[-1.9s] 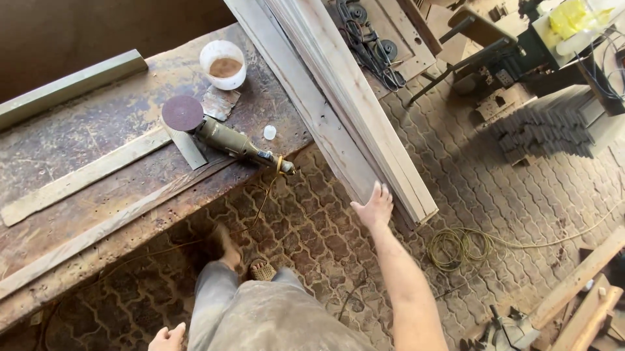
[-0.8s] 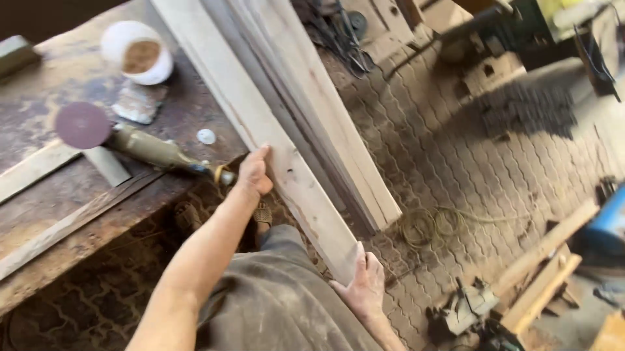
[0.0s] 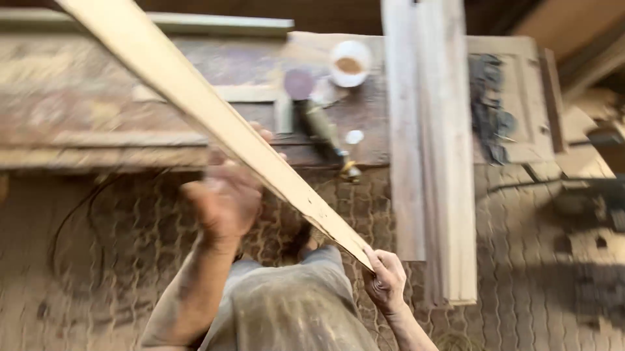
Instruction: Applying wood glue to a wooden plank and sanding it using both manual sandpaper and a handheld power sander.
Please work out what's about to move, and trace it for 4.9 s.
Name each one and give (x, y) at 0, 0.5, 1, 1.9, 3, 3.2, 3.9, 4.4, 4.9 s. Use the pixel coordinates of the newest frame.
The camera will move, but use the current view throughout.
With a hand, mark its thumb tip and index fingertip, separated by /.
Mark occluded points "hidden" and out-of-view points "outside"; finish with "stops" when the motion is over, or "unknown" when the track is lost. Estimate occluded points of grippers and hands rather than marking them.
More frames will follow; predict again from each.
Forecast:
long wooden plank with a knot: (203, 105) (85, 226) (68, 190) (118, 152) (113, 161) stops
small white glue bottle: (353, 137) (353, 137) (353, 137) (353, 137) (342, 113) (286, 97) (235, 106) (227, 109) (221, 103)
white plastic cup of sawdust: (350, 63) (350, 63) (350, 63) (350, 63) (350, 63) (350, 63) (350, 63) (350, 63) (375, 94)
handheld power sander with purple disc: (312, 117) (312, 117) (312, 117) (312, 117) (312, 117) (312, 117) (335, 119) (353, 137) (353, 137)
left hand: (206, 181)/(249, 131) (25, 239)/(48, 207) (72, 171)/(86, 166) (75, 113)/(62, 110) (266, 110)/(263, 97) (284, 102)/(288, 85) (246, 105)/(240, 100) (240, 107)/(234, 105) (236, 102)/(230, 101)
right hand: (367, 265)/(365, 248) (275, 245)/(287, 209) (241, 168)/(252, 148) (220, 122)/(224, 131) (332, 114)/(346, 111) (282, 95)/(291, 89) (324, 122)/(342, 94) (362, 84)/(362, 69) (368, 96)/(369, 98)

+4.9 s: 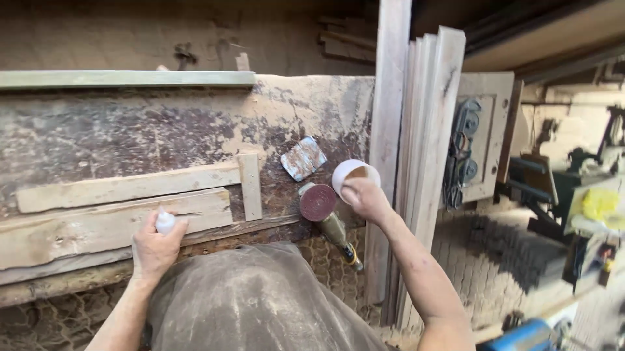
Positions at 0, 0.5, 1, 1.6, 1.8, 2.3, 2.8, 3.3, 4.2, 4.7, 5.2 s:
small white glue bottle: (164, 221) (152, 253) (83, 294) outside outside (15, 290) outside (1, 278) outside outside (4, 274)
white plastic cup of sawdust: (355, 180) (366, 169) (362, 174) (326, 190) stops
left hand: (186, 221)/(176, 215) (171, 249)/(157, 248) (106, 285)/(93, 292) outside outside (23, 297)/(22, 283) outside (10, 281)/(13, 272) outside (1, 287)/(4, 280) (18, 274)/(15, 276)
right hand: (348, 188)/(348, 184) (360, 168)/(363, 168) (369, 164)/(371, 162) (71, 243)/(75, 238) (58, 270)/(59, 235) (72, 281)/(66, 237) (66, 275)/(79, 221) (136, 283)/(136, 246) (67, 292)/(58, 245) (102, 267)/(123, 212) (93, 279)/(82, 238)

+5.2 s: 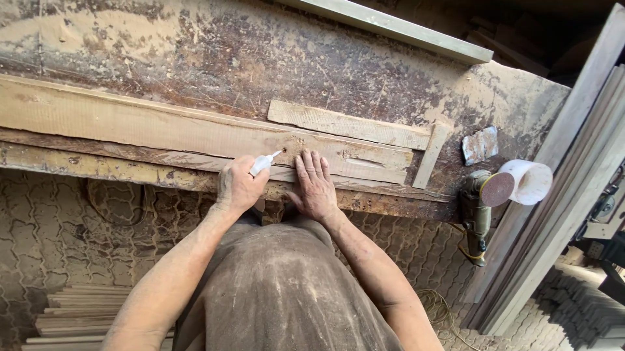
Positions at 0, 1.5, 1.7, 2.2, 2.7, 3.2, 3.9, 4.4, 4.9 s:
small white glue bottle: (262, 164) (296, 167) (272, 165) (309, 162) (337, 165) (266, 187) (211, 188) (242, 181) (243, 165)
left hand: (267, 168)/(259, 169) (300, 176)/(294, 168) (275, 175)/(271, 166) (312, 173)/(307, 166) (342, 175)/(337, 174) (274, 196)/(270, 191) (213, 198)/(211, 186) (244, 191)/(243, 181) (246, 172)/(243, 166)
right hand: (289, 194)/(299, 157) (524, 174)/(524, 175) (529, 183)/(532, 185) (454, 145)/(460, 112) (454, 130)/(452, 127) (359, 150)/(358, 152) (273, 186)/(290, 153) (264, 184)/(282, 147) (267, 182)/(288, 146)

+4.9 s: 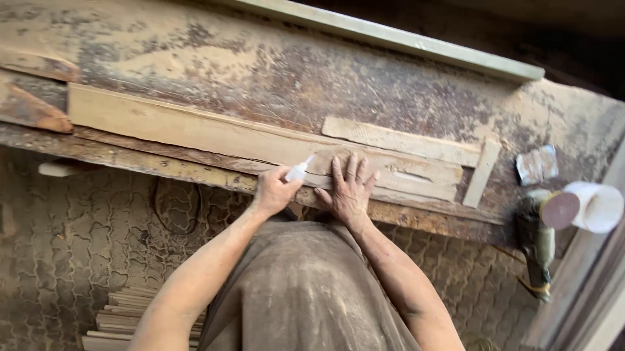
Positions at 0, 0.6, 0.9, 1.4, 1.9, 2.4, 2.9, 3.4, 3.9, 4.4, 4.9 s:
long wooden plank with a knot: (262, 142) (262, 142) (262, 142) (262, 142) (262, 142) (251, 140) (256, 142) (241, 131) (248, 137) (252, 140) (252, 140)
small white glue bottle: (297, 173) (315, 179) (318, 178) (321, 175) (320, 174) (263, 186) (236, 200) (223, 138) (290, 167) (328, 168) (333, 175)
left hand: (300, 178)/(296, 174) (318, 182)/(310, 184) (321, 181)/(314, 184) (324, 180)/(313, 184) (323, 178)/(312, 186) (267, 194)/(262, 196) (238, 209)/(236, 203) (223, 142)/(224, 141) (292, 172)/(289, 171) (330, 172)/(323, 173) (336, 178)/(327, 183)
right hand: (316, 191)/(337, 158) (348, 200)/(383, 172) (349, 201)/(384, 172) (350, 202)/(384, 172) (354, 198)/(385, 168) (355, 174)/(367, 145) (377, 171)/(386, 173) (366, 178)/(371, 173) (368, 175)/(386, 149) (366, 231)/(372, 234) (383, 239)/(386, 240)

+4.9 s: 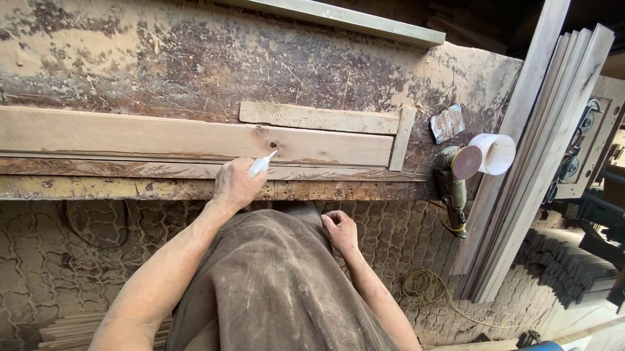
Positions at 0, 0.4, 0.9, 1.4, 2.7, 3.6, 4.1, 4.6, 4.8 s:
small white glue bottle: (260, 166) (261, 169) (301, 166) (320, 171) (322, 175) (249, 188) (249, 191) (260, 209) (244, 192)
worn folded piece of sandpaper: (447, 124) (447, 124) (447, 124) (447, 124) (447, 124) (447, 124) (447, 124) (455, 103) (440, 104)
left hand: (262, 169)/(255, 175) (264, 172)/(255, 176) (299, 170)/(293, 173) (317, 175)/(314, 172) (327, 191)/(324, 171) (263, 192)/(258, 194) (264, 196)/(258, 194) (272, 212)/(266, 207) (257, 197)/(252, 192)
right hand: (324, 217)/(326, 217) (321, 219)/(324, 218) (329, 222)/(330, 222) (327, 230)/(327, 232) (479, 153)/(480, 147) (417, 155)/(416, 151) (414, 131)/(430, 130) (448, 122)/(462, 100) (438, 117)/(434, 106)

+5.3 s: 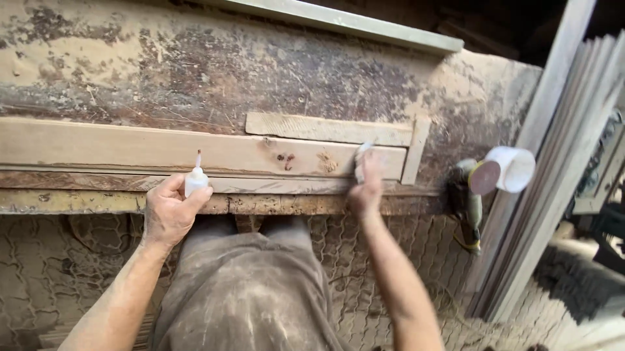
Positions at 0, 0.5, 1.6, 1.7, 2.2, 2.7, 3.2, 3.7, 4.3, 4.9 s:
small white glue bottle: (196, 180) (194, 144) (256, 174) (264, 175) (262, 173) (269, 182) (268, 183) (175, 145) (171, 147) (326, 190)
worn folded piece of sandpaper: (364, 160) (311, 162) (346, 163) (365, 161) (365, 158) (363, 157) (364, 157) (279, 168) (351, 176) (395, 165)
left hand: (210, 189)/(207, 182) (204, 152)/(202, 144) (262, 178)/(253, 179) (268, 178)/(260, 180) (270, 175)/(261, 178) (275, 186)/(265, 192) (275, 186)/(267, 191) (181, 146)/(184, 152) (171, 149)/(176, 151) (328, 196)/(317, 198)
right hand: (360, 166)/(357, 149) (312, 175)/(309, 158) (338, 182)/(331, 161) (354, 173)/(355, 157) (357, 172)/(358, 156) (357, 171)/(357, 155) (356, 171)/(358, 155) (281, 191)/(269, 166) (334, 188)/(337, 172) (385, 176)/(389, 163)

